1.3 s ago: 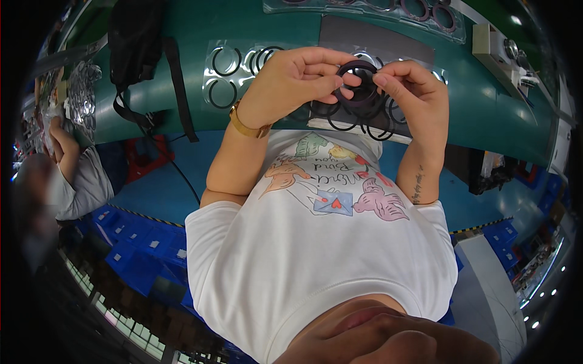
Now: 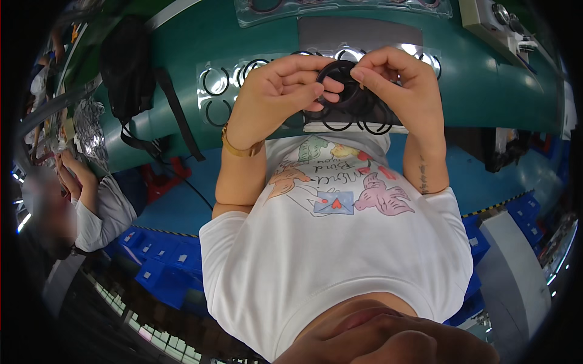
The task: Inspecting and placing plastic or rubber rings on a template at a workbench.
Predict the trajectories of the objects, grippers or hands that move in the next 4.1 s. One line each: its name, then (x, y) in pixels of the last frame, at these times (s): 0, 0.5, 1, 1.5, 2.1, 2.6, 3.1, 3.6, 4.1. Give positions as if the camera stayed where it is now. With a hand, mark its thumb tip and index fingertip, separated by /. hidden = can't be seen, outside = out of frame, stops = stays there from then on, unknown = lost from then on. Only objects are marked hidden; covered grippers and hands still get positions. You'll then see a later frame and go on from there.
dark purple plastic ring: (341, 82) (343, 76) (337, 59) (347, 52) (349, 57) (351, 55) (348, 58) (347, 56) (347, 47)
left hand: (318, 85)/(328, 63) (327, 75)/(325, 64) (318, 63)/(326, 47) (322, 53)/(324, 42) (329, 64)/(335, 43) (331, 56)/(332, 43) (328, 51)/(332, 42) (333, 55)/(334, 42) (332, 56)/(333, 35)
right hand: (357, 73)/(361, 71) (354, 72)/(361, 68) (351, 60)/(350, 52) (339, 78)/(344, 69) (350, 68)/(353, 60) (343, 72)/(346, 63) (350, 54)/(355, 51) (347, 49)/(352, 44) (344, 51)/(339, 37)

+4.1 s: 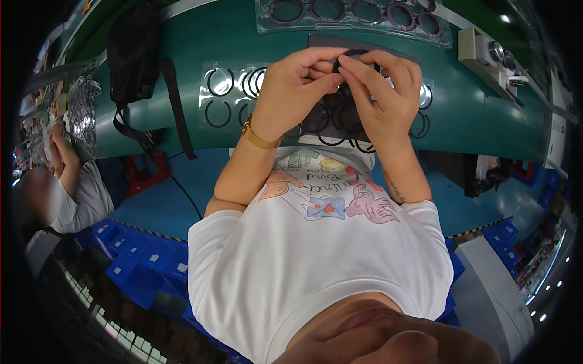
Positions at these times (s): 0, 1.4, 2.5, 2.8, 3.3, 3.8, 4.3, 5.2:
dark purple plastic ring: (354, 69) (356, 72) (335, 102) (374, 23) (405, 16) stops
clear film sheet with black C-shaped rings: (336, 106) (336, 106) (336, 106) (336, 106) (336, 106) (346, 97) (371, 76) (347, 74)
left hand: (339, 75)/(342, 56) (338, 76)/(333, 77) (331, 77)/(322, 86) (332, 86)/(326, 74) (326, 118)/(339, 65) (314, 112)/(321, 55) (306, 74)/(285, 24) (334, 85)/(343, 76)
right hand: (350, 72)/(349, 58) (356, 63)/(386, 42) (351, 88)/(347, 89) (389, 24)/(384, 26) (394, 21)/(395, 9) (375, 106)/(374, 59) (383, 61)/(382, 55) (353, 83)/(361, 75)

